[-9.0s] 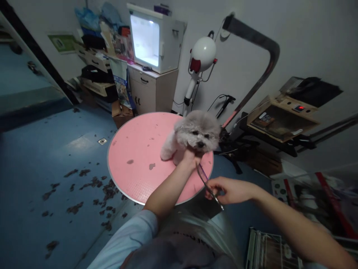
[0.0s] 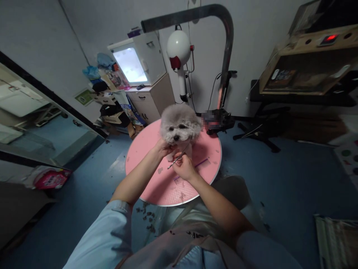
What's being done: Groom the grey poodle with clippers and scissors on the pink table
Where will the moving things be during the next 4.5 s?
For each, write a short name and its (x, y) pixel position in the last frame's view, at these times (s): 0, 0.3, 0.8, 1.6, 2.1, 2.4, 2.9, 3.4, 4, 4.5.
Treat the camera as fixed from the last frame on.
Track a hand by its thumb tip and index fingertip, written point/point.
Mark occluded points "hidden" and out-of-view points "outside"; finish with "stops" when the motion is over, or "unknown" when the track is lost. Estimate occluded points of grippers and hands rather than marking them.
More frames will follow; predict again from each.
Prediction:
curved steel grooming scissors: (176, 161) (177, 161) (180, 161) (181, 161) (181, 160) (179, 160) (186, 174) (197, 175) (199, 155) (196, 151)
purple grooming comb: (197, 165) (197, 165) (197, 165) (197, 165) (197, 165) (197, 165) (188, 171) (184, 168) (174, 146) (171, 139)
left hand: (177, 134)/(177, 134) (178, 132)/(179, 134) (179, 133)/(179, 133) (178, 133)/(179, 133) (178, 133)/(179, 133) (177, 133)/(179, 133) (176, 140)/(175, 140) (174, 140)/(171, 138) (163, 128)/(161, 131) (162, 135)/(162, 136)
right hand: (174, 163)/(174, 157) (175, 163)/(174, 157) (179, 162)/(177, 157) (180, 161)/(179, 156) (181, 160)/(179, 156) (179, 161)/(178, 156) (190, 167)/(188, 168) (201, 171)/(202, 171) (201, 137)/(204, 141) (202, 141)/(205, 145)

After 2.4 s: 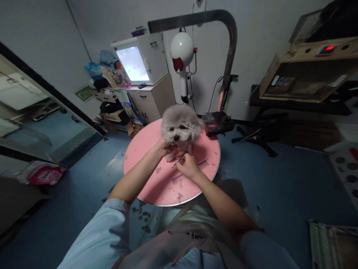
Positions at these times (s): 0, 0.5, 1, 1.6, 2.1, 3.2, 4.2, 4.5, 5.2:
curved steel grooming scissors: (178, 161) (184, 175) (195, 176) (199, 156) (195, 153) (191, 138) (195, 137) (209, 181) (232, 176)
purple grooming comb: (191, 170) (189, 172) (188, 169) (184, 146) (180, 140) (179, 131) (182, 130) (201, 166) (229, 178)
grey poodle: (182, 130) (181, 132) (176, 133) (174, 133) (175, 131) (176, 132) (177, 132) stops
left hand: (178, 134)/(179, 134) (176, 140)/(175, 141) (174, 140)/(171, 138) (164, 128)/(161, 131) (163, 135)/(162, 136) (165, 120)/(166, 123) (164, 123)/(163, 125) (168, 126)/(169, 126) (171, 138)/(170, 138)
right hand: (178, 161)/(177, 156) (188, 168)/(187, 169) (199, 172)/(200, 172) (201, 139)/(204, 143) (202, 143)/(204, 147) (194, 140)/(196, 143) (198, 140)/(198, 143) (209, 170)/(208, 174) (229, 176)/(228, 181)

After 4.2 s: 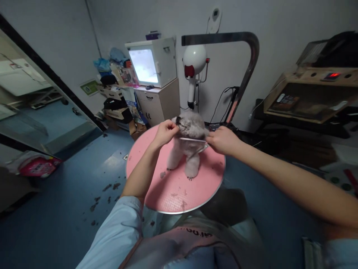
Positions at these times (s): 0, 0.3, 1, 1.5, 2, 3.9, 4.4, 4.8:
curved steel grooming scissors: (205, 146) (216, 192) (236, 189) (214, 173) (214, 172) hidden hidden (172, 141)
purple grooming comb: (196, 140) (211, 177) (234, 190) (215, 169) stops
grey poodle: (189, 140) (188, 141) (188, 138) (187, 137) (181, 139) (194, 133) (195, 134) (196, 135)
left hand: (177, 129)/(176, 132) (178, 133)/(178, 132) (179, 145)/(178, 144) (179, 144)/(179, 147) (168, 138)/(169, 136) (185, 131)/(181, 132) stops
right hand: (208, 150)/(208, 152) (216, 181)/(215, 185) (233, 188)/(231, 193) (217, 175)/(220, 175) (215, 173)/(220, 174) unknown

